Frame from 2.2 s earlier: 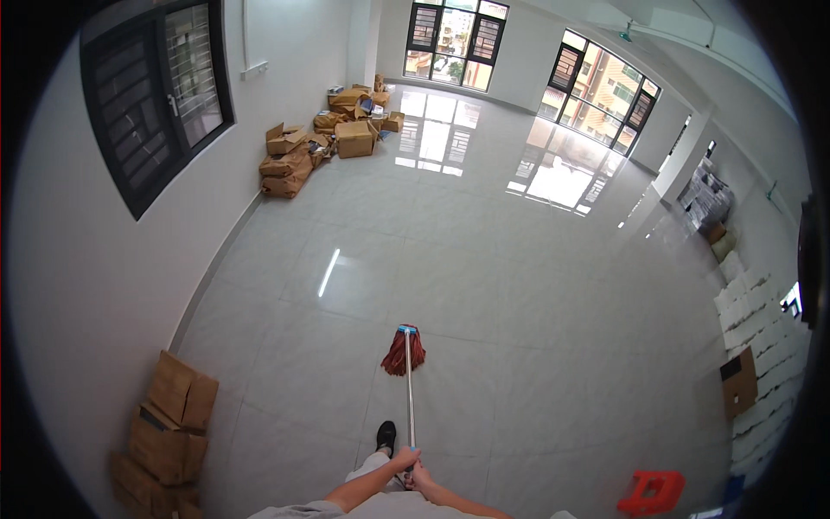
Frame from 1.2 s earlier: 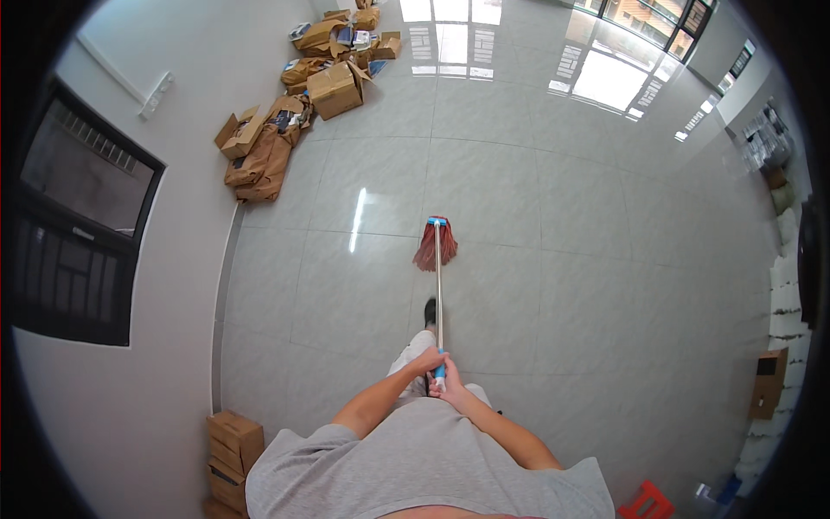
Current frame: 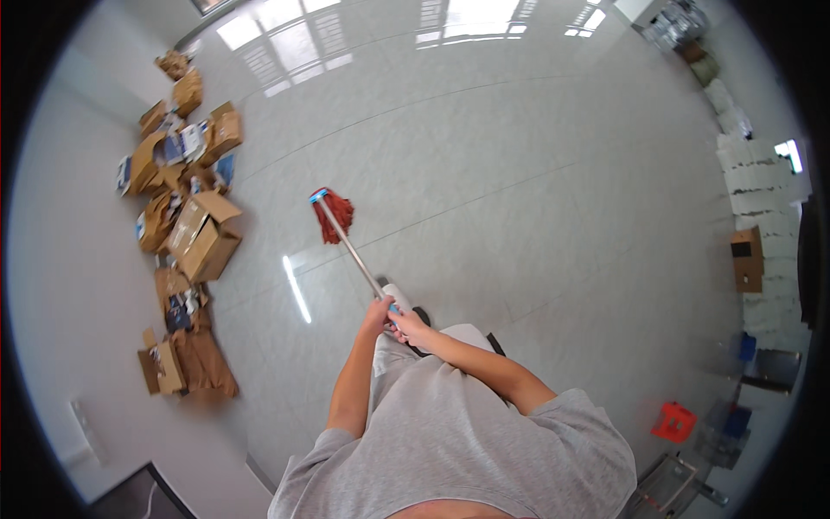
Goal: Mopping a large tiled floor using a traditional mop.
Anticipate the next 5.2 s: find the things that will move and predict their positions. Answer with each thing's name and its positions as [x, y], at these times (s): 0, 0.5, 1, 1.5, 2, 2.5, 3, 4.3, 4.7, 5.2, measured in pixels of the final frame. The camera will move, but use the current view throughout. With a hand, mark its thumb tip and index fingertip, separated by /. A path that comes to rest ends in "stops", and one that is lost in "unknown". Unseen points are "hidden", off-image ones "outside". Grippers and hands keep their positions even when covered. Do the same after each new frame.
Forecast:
red string mop with metal handle: [354, 253] [336, 165] [401, 72] [518, 20] outside [618, 25] [641, 44] [683, 70] [691, 76] [699, 80]
left hand: [393, 298]/[397, 304] [362, 190]/[364, 192] [392, 118]/[387, 121] [496, 59]/[492, 59] [573, 27]/[571, 26] [613, 44]/[611, 42] [639, 52]/[635, 54] [684, 75]/[683, 76] [695, 84]/[694, 85] [702, 91]/[703, 91]
right hand: [388, 311]/[390, 319] [392, 196]/[377, 173] [469, 42]/[471, 45] outside outside [621, 10]/[623, 11] [637, 37]/[637, 38] [684, 70]/[682, 73] [697, 80]/[697, 82] [713, 89]/[713, 90]

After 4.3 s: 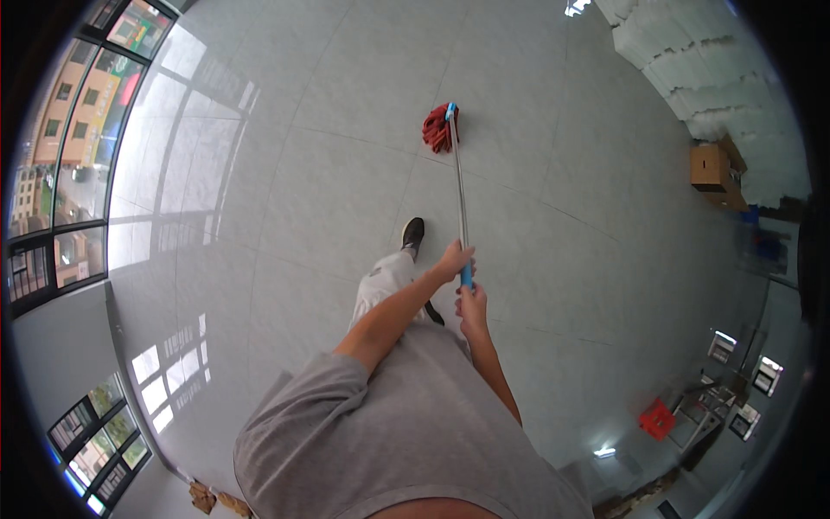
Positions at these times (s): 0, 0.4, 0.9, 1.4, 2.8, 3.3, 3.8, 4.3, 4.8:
red string mop with metal handle: [459, 184] [504, 95] [534, 22] outside [675, 138] [702, 175] [727, 219] [742, 241] [747, 258]
left hand: [474, 247]/[470, 247] [535, 155]/[531, 159] [564, 55]/[566, 58] [524, 29]/[523, 27] [656, 138]/[654, 131] [687, 171]/[686, 170] [717, 213]/[716, 216] [737, 237]/[734, 239] [740, 255]/[739, 258]
right hand: [458, 284]/[460, 281] [539, 175]/[543, 178] [611, 58]/[612, 57] outside [665, 112]/[668, 113] [698, 157]/[702, 160] [727, 207]/[730, 208] [742, 231]/[743, 231] [750, 252]/[750, 251]

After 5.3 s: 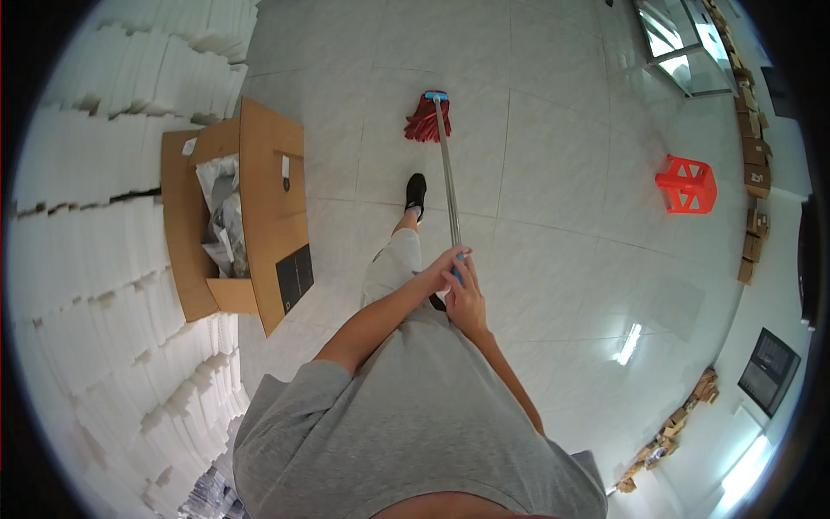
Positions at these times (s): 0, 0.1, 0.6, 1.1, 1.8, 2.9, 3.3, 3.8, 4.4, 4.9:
red string mop with metal handle: [447, 175] [448, 135] outside outside outside hidden hidden hidden hidden hidden
left hand: [465, 250]/[471, 256] [471, 205]/[477, 212] [479, 42]/[481, 54] outside outside unknown
right hand: [454, 291]/[448, 275] [461, 239]/[453, 220] [474, 26]/[468, 12] outside outside unknown

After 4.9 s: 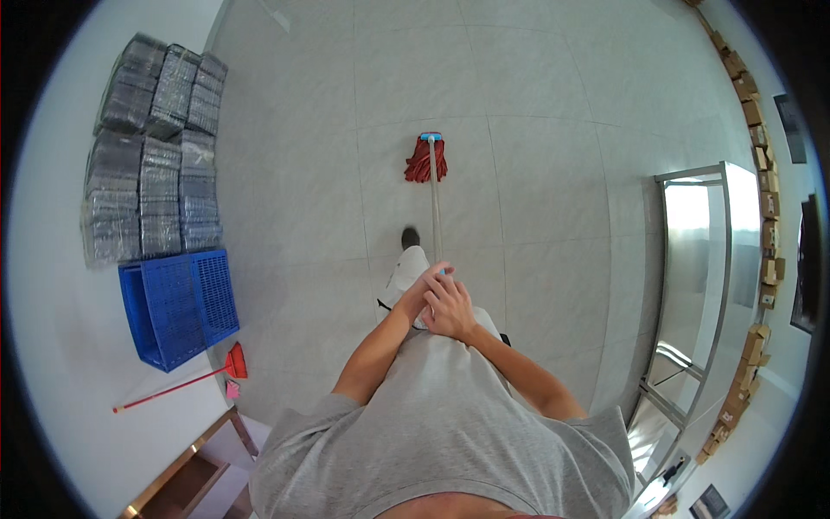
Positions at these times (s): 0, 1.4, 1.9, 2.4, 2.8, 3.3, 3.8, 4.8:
red string mop with metal handle: [434, 201] outside outside outside outside outside outside [661, 8]
left hand: [445, 264]/[451, 269] outside outside outside outside outside outside [646, 2]/[645, 2]
right hand: [431, 307]/[432, 297] outside outside unknown

